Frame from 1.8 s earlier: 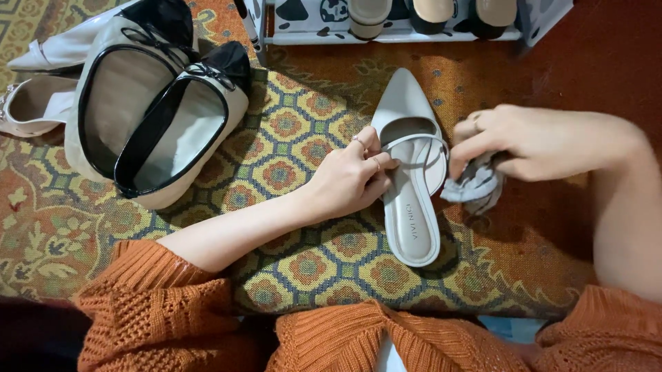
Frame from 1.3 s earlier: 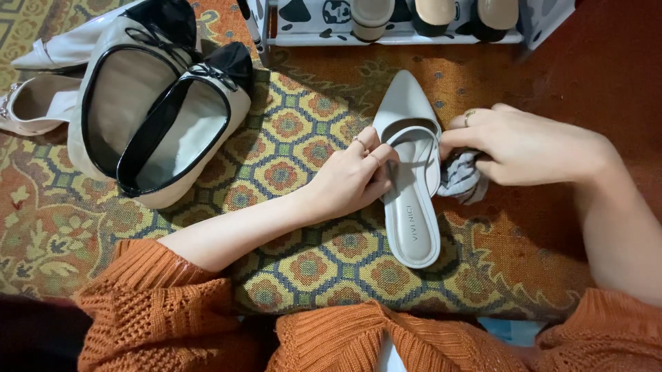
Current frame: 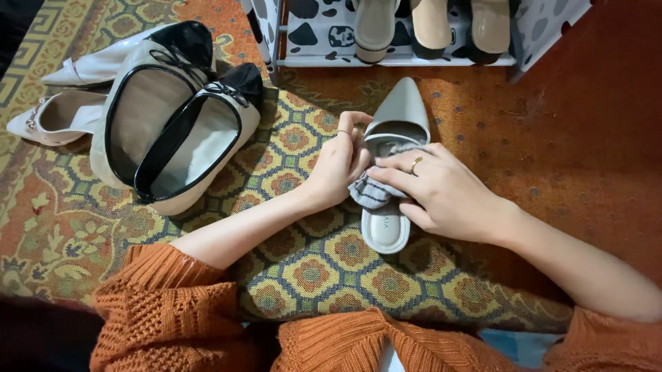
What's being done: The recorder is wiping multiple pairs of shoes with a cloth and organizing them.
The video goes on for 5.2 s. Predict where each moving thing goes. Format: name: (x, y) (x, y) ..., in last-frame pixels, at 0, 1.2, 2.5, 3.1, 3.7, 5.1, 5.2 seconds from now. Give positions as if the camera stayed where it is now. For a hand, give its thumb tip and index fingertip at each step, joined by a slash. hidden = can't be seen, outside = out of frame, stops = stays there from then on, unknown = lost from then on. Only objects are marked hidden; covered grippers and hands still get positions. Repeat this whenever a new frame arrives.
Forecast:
gray striped cloth: (381, 182) (376, 235) (383, 183) (376, 202) (377, 224) (388, 189) (380, 219)
left hand: (365, 148)/(368, 119) (366, 144)/(368, 117) (367, 144)/(369, 116) (361, 145)/(364, 135) (370, 156)/(371, 155) (364, 151)/(368, 109) (364, 150)/(369, 108)
right hand: (402, 208)/(372, 176) (394, 265)/(362, 250) (398, 195)/(371, 181) (393, 217)/(361, 207) (386, 249)/(358, 235) (394, 211)/(370, 191) (389, 243)/(365, 226)

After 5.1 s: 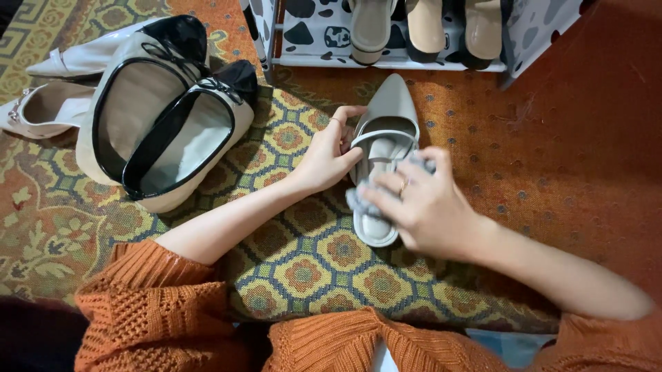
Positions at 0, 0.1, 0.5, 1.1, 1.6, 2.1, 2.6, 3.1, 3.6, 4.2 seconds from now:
gray striped cloth: (383, 189) (375, 218) (379, 186) (387, 168) (380, 209) (384, 171) (380, 201) (379, 177) (377, 216) (379, 185)
right hand: (389, 210)/(365, 190) (383, 242)/(360, 225) (389, 205)/(367, 193) (389, 180)/(378, 163) (393, 227)/(360, 213) (391, 182)/(376, 165) (390, 219)/(361, 203) (388, 189)/(372, 174) (387, 238)/(358, 223) (389, 201)/(368, 184)

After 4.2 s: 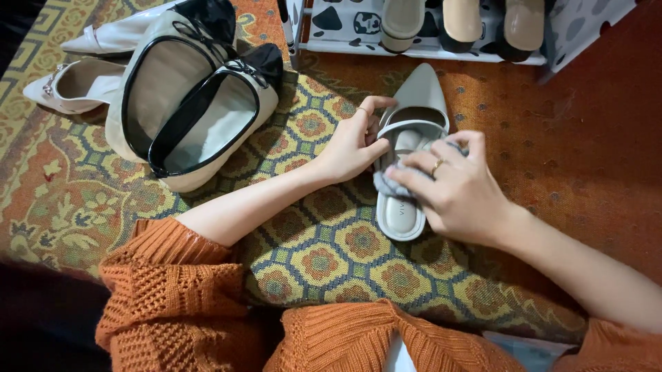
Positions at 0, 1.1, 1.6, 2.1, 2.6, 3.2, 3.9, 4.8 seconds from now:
gray striped cloth: (403, 176) (400, 204) (406, 161) (398, 223) (412, 154) (412, 154) (419, 162) (417, 154)
right hand: (413, 192)/(392, 174) (411, 227)/(384, 209) (417, 176)/(403, 158) (420, 246)/(382, 237) (415, 166)/(411, 149) (419, 168)/(410, 151) (431, 181)/(416, 161) (426, 170)/(412, 150)

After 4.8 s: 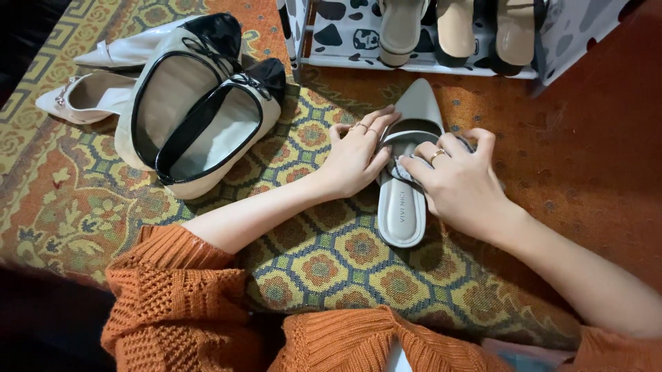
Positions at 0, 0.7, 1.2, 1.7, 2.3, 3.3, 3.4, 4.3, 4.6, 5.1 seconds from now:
gray striped cloth: (412, 164) (412, 217) (409, 172) (406, 211) (407, 179) (408, 170) (408, 170) (410, 170) (469, 159) (495, 123)
right hand: (420, 179)/(406, 160) (423, 239)/(399, 212) (410, 188)/(402, 166) (424, 231)/(400, 209) (418, 201)/(401, 178) (412, 186)/(404, 163) (412, 187)/(404, 163) (417, 189)/(404, 166) (455, 178)/(432, 137) (502, 121)/(505, 99)

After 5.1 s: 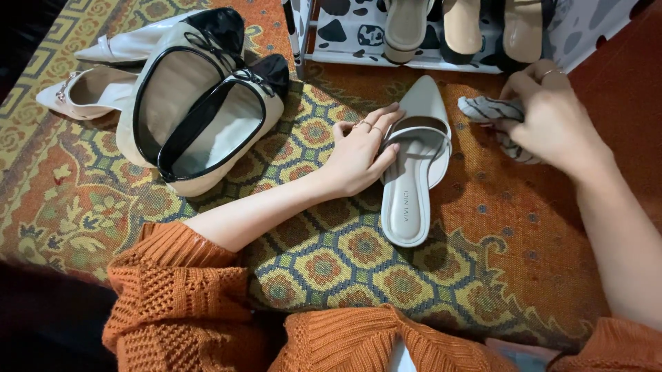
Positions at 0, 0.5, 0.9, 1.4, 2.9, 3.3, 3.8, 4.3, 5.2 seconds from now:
light gray pointed mule shoe: (415, 160) (414, 161) (414, 161) (414, 162) (415, 161) (415, 161) (419, 163) (427, 173) (428, 173)
gray striped cloth: (500, 122) (505, 108) (504, 107) (489, 129) (416, 168) (415, 172) (419, 178) (429, 173) hidden
left hand: (394, 149)/(402, 110) (395, 149)/(402, 113) (395, 149)/(402, 112) (394, 150)/(402, 111) (392, 150)/(395, 107) (390, 148)/(396, 109) (390, 148)/(390, 103) (403, 170)/(397, 114) (400, 150)/(397, 114)
right hand: (507, 120)/(511, 97) (511, 82)/(513, 80) (534, 59)/(512, 63) (485, 120)/(476, 103) (414, 199)/(406, 161) (411, 198)/(407, 165) (417, 208)/(415, 176) (437, 208)/(427, 180) (419, 173)/(419, 168)

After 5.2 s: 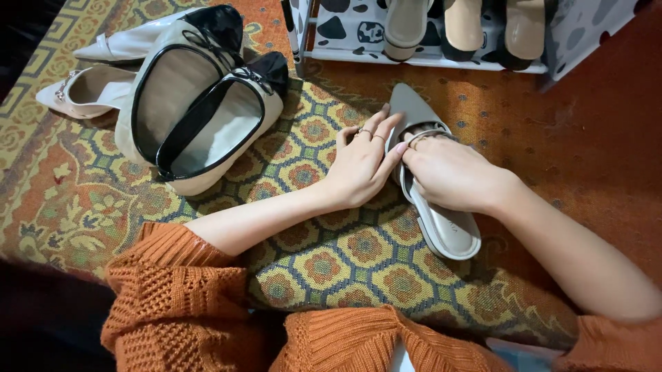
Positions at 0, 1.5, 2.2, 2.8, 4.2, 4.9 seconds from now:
gray striped cloth: hidden hidden (483, 163) (495, 168) (493, 164) (504, 163)
right hand: (420, 170)/(421, 166) (424, 184)/(410, 168) (417, 178)/(422, 171) (427, 183)/(432, 176) (425, 173)/(428, 165) (435, 173)/(437, 164)

